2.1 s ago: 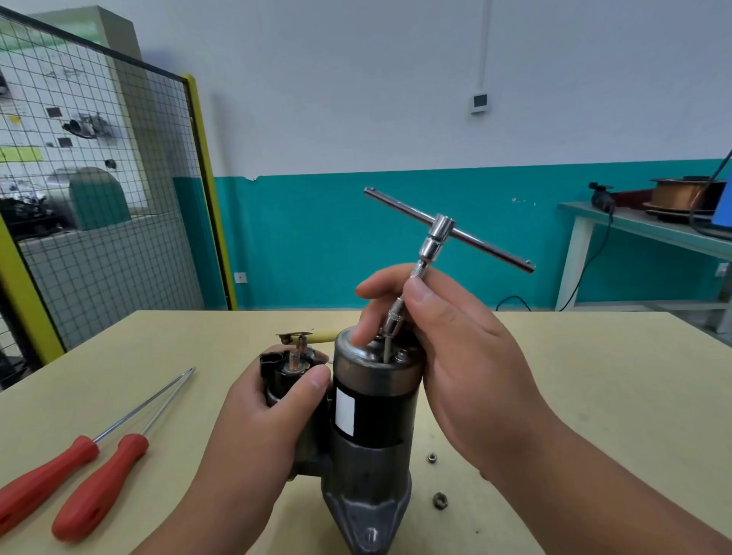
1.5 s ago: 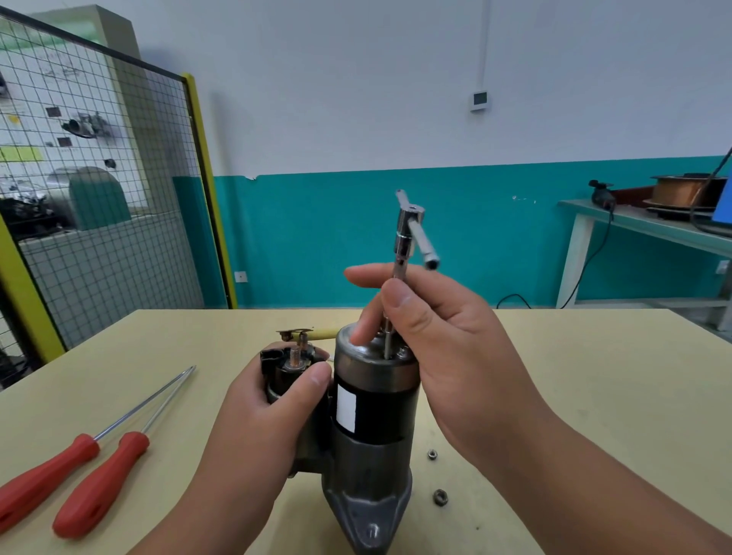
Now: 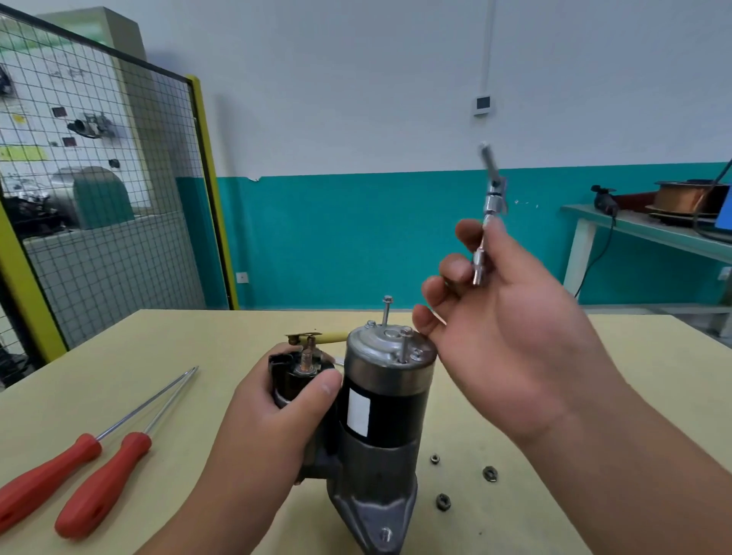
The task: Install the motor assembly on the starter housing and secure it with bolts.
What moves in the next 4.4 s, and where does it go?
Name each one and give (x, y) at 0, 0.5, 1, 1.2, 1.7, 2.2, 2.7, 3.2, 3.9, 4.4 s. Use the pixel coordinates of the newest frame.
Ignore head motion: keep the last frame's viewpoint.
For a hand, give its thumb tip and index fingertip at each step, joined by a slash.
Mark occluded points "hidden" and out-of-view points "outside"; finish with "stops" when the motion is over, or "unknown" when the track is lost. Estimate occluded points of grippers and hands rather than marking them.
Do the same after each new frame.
chrome T-handle socket wrench: (493, 208) (437, 237) (415, 240) (435, 241) (462, 260) (424, 246) (430, 245) (405, 246) (429, 246) (423, 244)
right hand: (480, 220)/(454, 233) (411, 258)/(393, 290) (395, 291)/(390, 285) (417, 278)/(380, 271) (421, 270)/(409, 283) (408, 272)/(358, 266) (420, 271)/(363, 266) (404, 276)/(356, 283) (404, 279)/(363, 282) (417, 270)/(367, 296)

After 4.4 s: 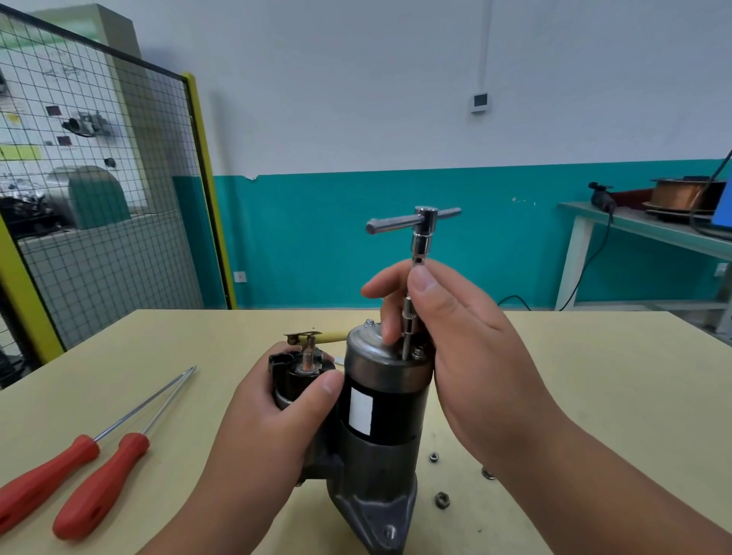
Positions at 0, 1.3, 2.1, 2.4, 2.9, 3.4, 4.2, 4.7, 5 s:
chrome T-handle socket wrench: (421, 243) (409, 252) (429, 249) (454, 252) (447, 251) (457, 260) (450, 284) (438, 250) (442, 247)
right hand: (415, 269)/(365, 295) (391, 281)/(358, 305) (405, 271)/(355, 296) (420, 264)/(359, 271) (413, 266)/(392, 329) (408, 258)/(362, 305) (395, 310)/(383, 343) (394, 265)/(364, 312) (402, 267)/(374, 324)

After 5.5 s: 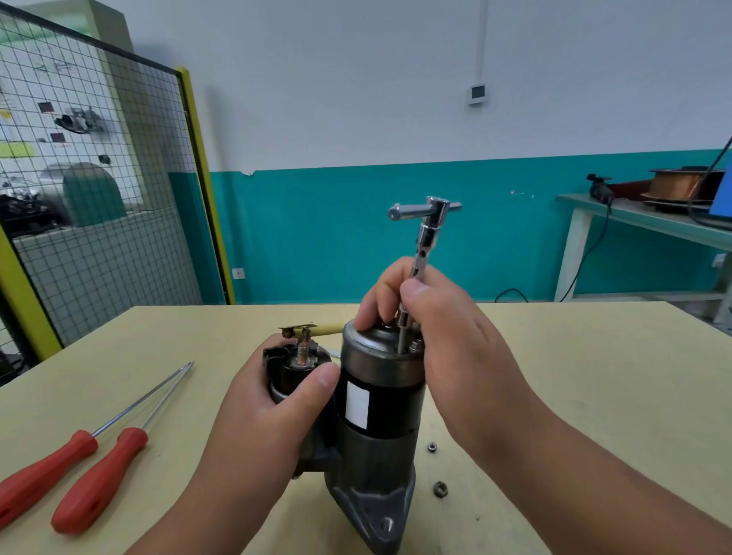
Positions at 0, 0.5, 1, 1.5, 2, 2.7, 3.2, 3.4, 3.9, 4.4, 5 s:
chrome T-handle socket wrench: (428, 236) (413, 229) (411, 231) (395, 229) (408, 231) (397, 231) (379, 231) (379, 230) (369, 233) (404, 230) (418, 232)
right hand: (396, 295)/(386, 325) (383, 276)/(363, 319) (398, 285)/(375, 325) (376, 281)/(363, 320) (398, 277)/(373, 327) (401, 277)/(375, 332) (383, 278)/(363, 303) (379, 279)/(362, 310) (391, 280)/(367, 306) (396, 285)/(371, 301) (392, 279)/(371, 297)

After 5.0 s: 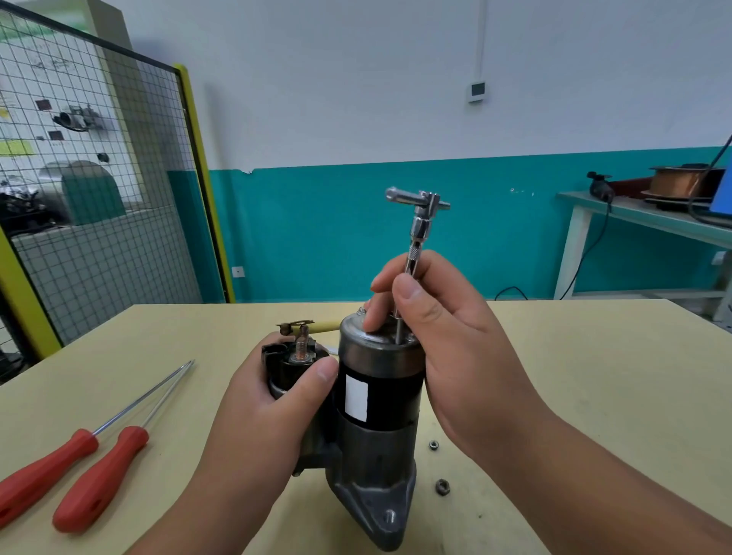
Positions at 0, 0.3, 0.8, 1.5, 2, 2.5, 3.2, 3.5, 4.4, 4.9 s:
chrome T-handle socket wrench: (421, 229) (424, 229) (418, 229) (428, 230) (447, 237) (422, 231) (406, 231) (417, 231) (323, 277) (417, 226)
right hand: (395, 277)/(373, 295) (410, 272)/(373, 293) (405, 275)/(372, 285) (398, 279)/(377, 288) (399, 265)/(372, 313) (399, 260)/(373, 320) (382, 279)/(367, 314) (404, 277)/(366, 310) (381, 284)/(354, 314) (397, 277)/(371, 307)

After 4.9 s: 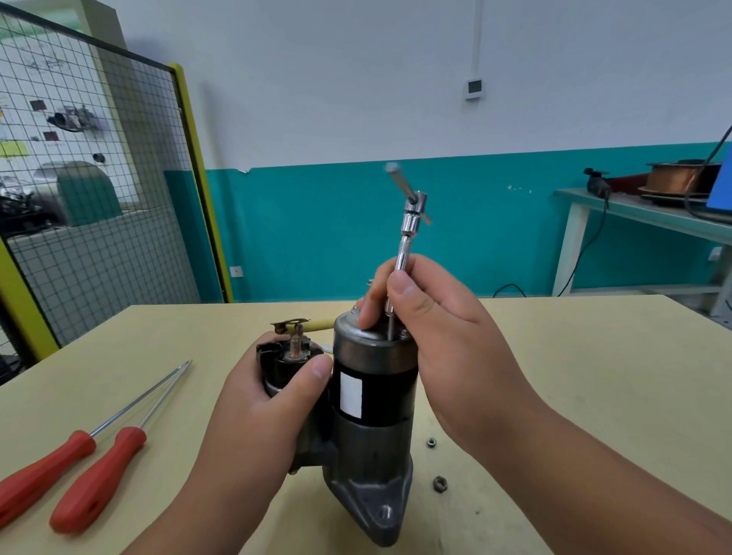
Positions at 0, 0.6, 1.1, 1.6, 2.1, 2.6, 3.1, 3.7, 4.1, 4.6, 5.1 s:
chrome T-handle socket wrench: (411, 224) (418, 225) (411, 228) (410, 226) (408, 227) (409, 227) (402, 227) (397, 227) (403, 227) (389, 227) (400, 228)
right hand: (391, 275)/(366, 306) (398, 265)/(364, 287) stops

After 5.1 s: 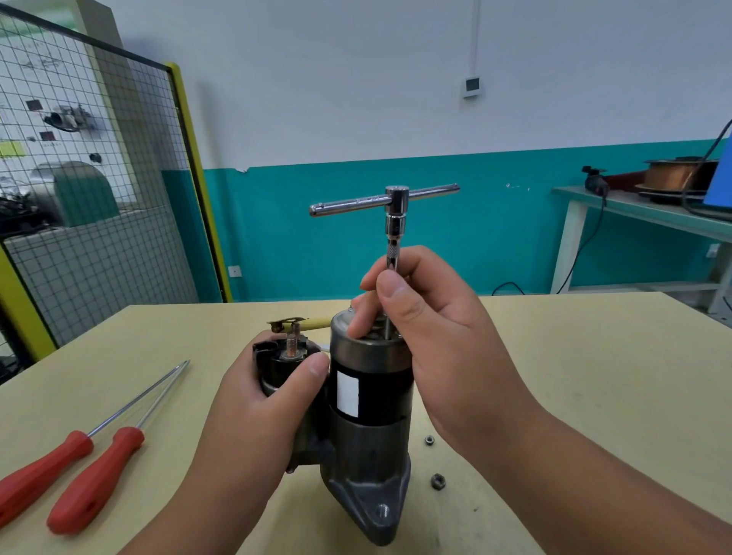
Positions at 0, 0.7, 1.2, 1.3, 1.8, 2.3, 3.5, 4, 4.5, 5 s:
right hand: (380, 271)/(360, 286) (388, 271)/(361, 291) (394, 267)/(354, 285) (393, 267)/(355, 286) (391, 269)/(357, 282) (388, 270)/(363, 283) (390, 271)/(359, 285) (387, 271)/(356, 272) (388, 269)/(370, 284) (397, 266)/(358, 283)

